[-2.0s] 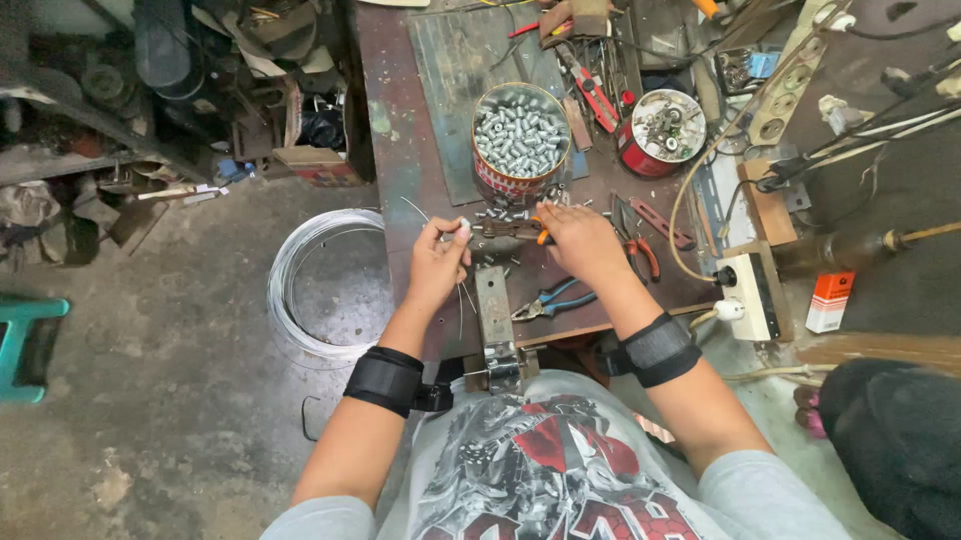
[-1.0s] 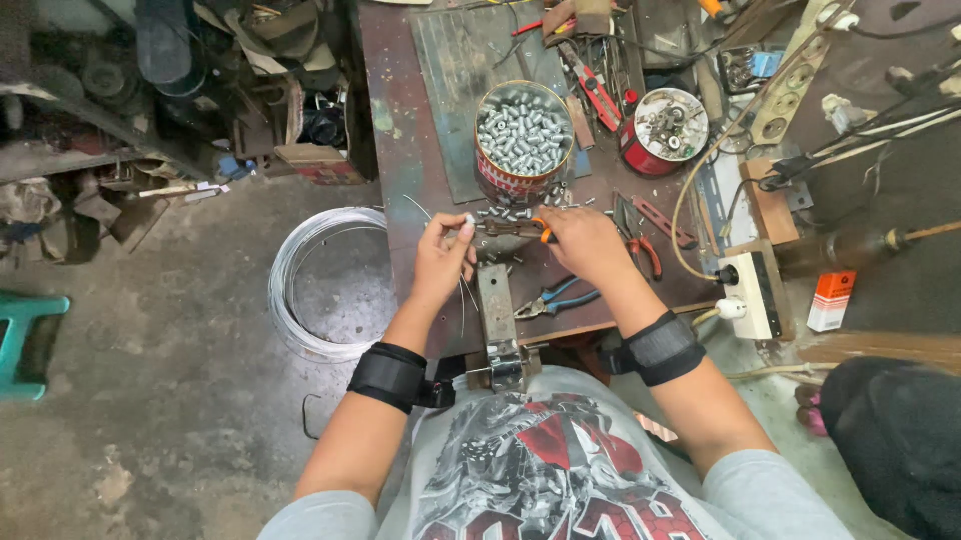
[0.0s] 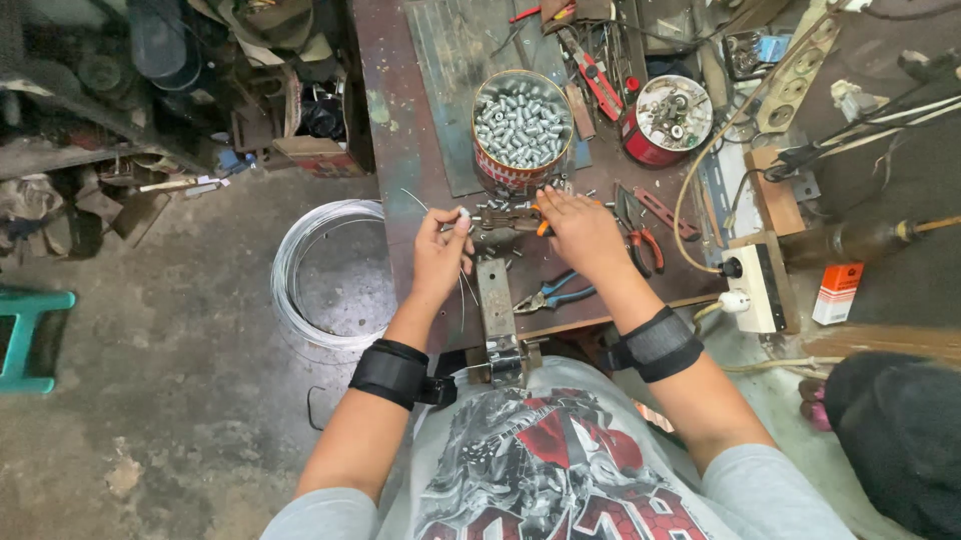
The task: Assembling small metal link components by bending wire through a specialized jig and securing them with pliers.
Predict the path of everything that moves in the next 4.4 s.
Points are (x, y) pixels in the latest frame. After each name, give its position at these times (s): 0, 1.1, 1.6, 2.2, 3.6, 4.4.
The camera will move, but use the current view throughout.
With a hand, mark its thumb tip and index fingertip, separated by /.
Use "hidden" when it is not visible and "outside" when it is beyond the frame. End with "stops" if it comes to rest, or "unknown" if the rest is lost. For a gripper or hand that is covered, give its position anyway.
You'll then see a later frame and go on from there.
orange-handled cutting pliers: (532, 219) (532, 232) (535, 233) (529, 259) stops
small silver wire coil link: (466, 216) (474, 224) (465, 218) (483, 223) (519, 239) (520, 239)
thin cut length of wire: (464, 293) (464, 293) (464, 293) (464, 293) (464, 293) (386, 277)
left hand: (466, 222)/(462, 217) (473, 228)/(474, 220) (463, 224)/(463, 215) (478, 231)/(482, 216) (467, 238)/(474, 232) (480, 257)/(465, 258)
right hand: (557, 236)/(542, 191) (546, 243)/(547, 225) (553, 242)/(551, 214) (522, 242)/(520, 227) stops

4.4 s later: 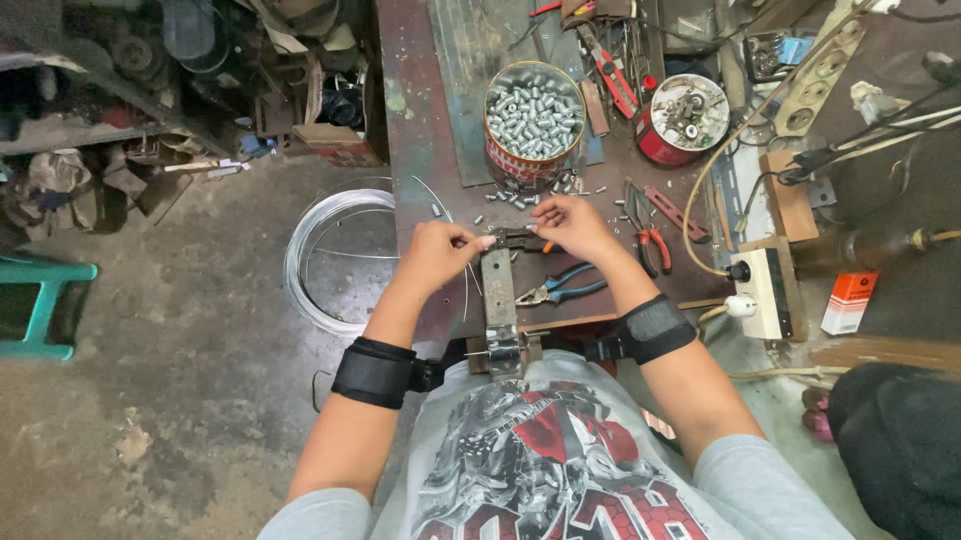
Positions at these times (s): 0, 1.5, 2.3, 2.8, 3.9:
small silver wire coil link: (532, 226) (531, 232) (524, 264) (519, 271) (518, 243)
thin cut length of wire: (396, 256) (394, 262) (406, 292) stops
left hand: (491, 240)/(475, 241) (504, 269)/(480, 258) (522, 285)/(514, 261) (515, 281)/(518, 262) (519, 255)/(520, 232)
right hand: (535, 229)/(534, 216) (535, 237)/(535, 220) (531, 263)/(528, 236) (552, 245)/(552, 239) (574, 293)/(582, 273)

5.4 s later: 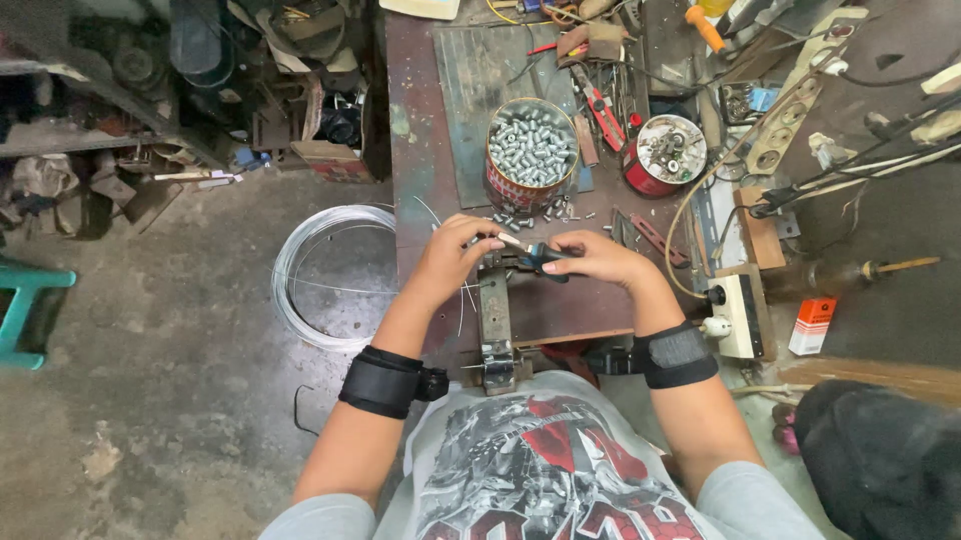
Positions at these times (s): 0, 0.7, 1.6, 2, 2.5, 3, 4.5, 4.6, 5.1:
blue-handled pliers: (547, 258) (532, 243) (529, 239) (530, 240) (528, 236) (529, 236) (539, 233) stops
small silver wire coil link: (509, 240) (499, 238) (503, 242) (505, 241) (503, 233) (504, 232) (499, 224) stops
left hand: (498, 245)/(497, 232) (501, 243)/(495, 237) (513, 256)/(503, 233) (513, 255)/(505, 229) (510, 245)/(504, 226) (511, 248)/(503, 220) (498, 231)/(499, 211) stops
right hand: (547, 270)/(556, 271) (536, 265)/(540, 243) (535, 259)/(529, 210) (531, 246)/(533, 225) (526, 240)/(533, 226) (526, 245)/(532, 229) (533, 245)/(533, 216) stops

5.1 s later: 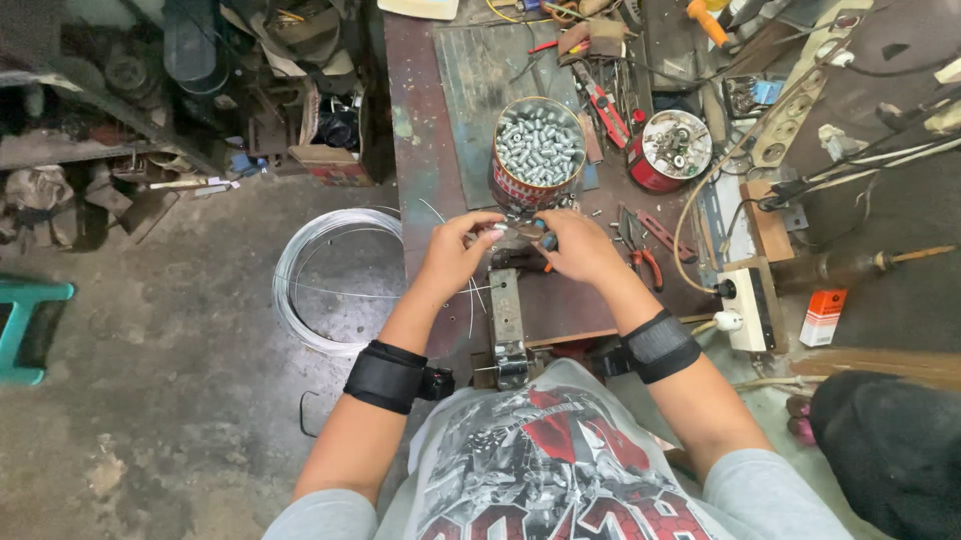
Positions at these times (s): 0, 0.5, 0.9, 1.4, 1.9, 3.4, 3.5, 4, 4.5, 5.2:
blue-handled pliers: (544, 235) (549, 239) (551, 277) (549, 292) (560, 293) stops
small silver wire coil link: (500, 226) (495, 231) (501, 243) (506, 254) (515, 250) hidden hidden hidden hidden hidden
thin cut length of wire: (398, 297) (396, 299) (398, 298) (399, 297) (402, 299) (390, 299) (470, 304) (461, 282) (467, 327) (461, 394)
left hand: (497, 235)/(499, 216) (494, 237)/(491, 223) (499, 248)/(494, 239) (504, 260)/(498, 249) (509, 258)/(505, 246) (494, 282)/(481, 280) (491, 273)/(484, 282) (487, 304)/(494, 305) (465, 343)/(471, 350) (473, 367)/(474, 379)
right hand: (537, 245)/(538, 217) (542, 255)/(561, 239) (565, 297)/(564, 270) (563, 317)/(557, 276) (544, 240)/(537, 232) (532, 239)/(539, 234) (535, 246)/(542, 242) (532, 313)/(534, 305) (544, 365)/(539, 356) (530, 365)/(533, 354)

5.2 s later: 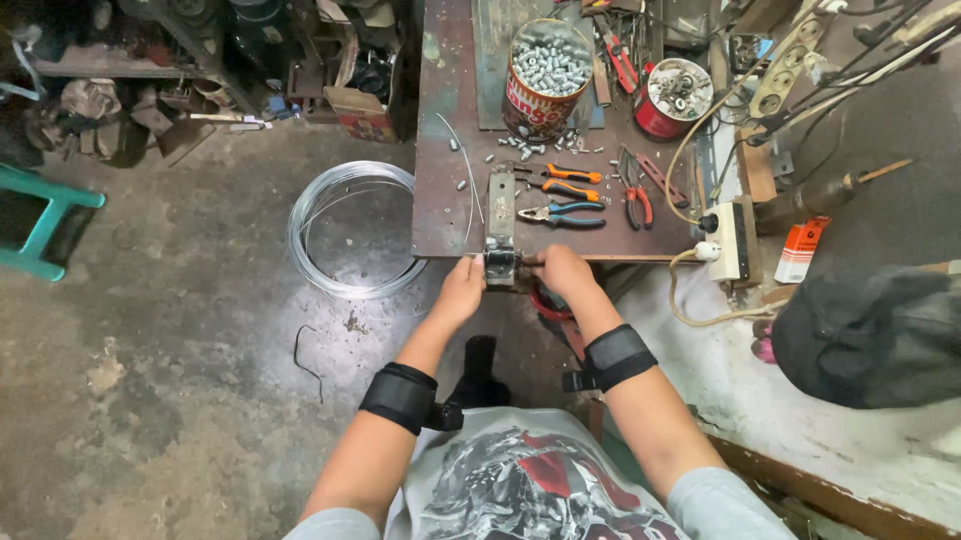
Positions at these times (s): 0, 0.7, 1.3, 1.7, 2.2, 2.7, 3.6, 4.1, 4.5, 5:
thin cut length of wire: (467, 271) (455, 334) (451, 330) (443, 310) (434, 289) (422, 292) (413, 301) (381, 334) hidden hidden
metal jig crank handle: (530, 261) (522, 249) (529, 237) (527, 238) (520, 286) (526, 239) (524, 283) (525, 282) (528, 269) (531, 231)
right hand: (532, 272)/(536, 264) (533, 246)/(530, 236) (538, 224)/(536, 218) (535, 229)/(533, 219) (537, 319)/(533, 309) (541, 239)/(538, 223) (540, 308)/(540, 299) (543, 313)/(540, 300) (552, 293)/(546, 283) (547, 231)/(546, 225)

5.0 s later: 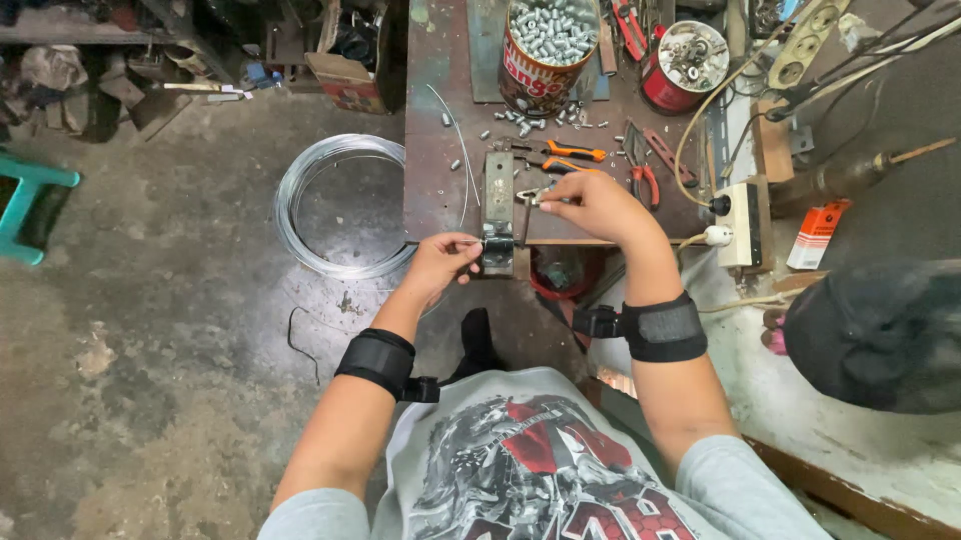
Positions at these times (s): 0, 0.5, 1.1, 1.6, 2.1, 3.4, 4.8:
thin cut length of wire: hidden hidden hidden (453, 315) (454, 312) (465, 294) (462, 187)
metal jig crank handle: (529, 219) (527, 245) (518, 258) (517, 266) (526, 229) (537, 235) (523, 249)
left hand: (479, 248)/(481, 244) (479, 249)/(481, 259) (472, 254)/(472, 239) (474, 250)/(474, 235) (476, 250)/(475, 236) (480, 251)/(482, 242) (452, 190)/(457, 181)
right hand: (545, 215)/(545, 208) (537, 247)/(535, 237) (532, 273)/(537, 273) (534, 292)/(534, 289) (551, 240)/(547, 223) (559, 244)/(559, 228) (533, 216)/(536, 212)

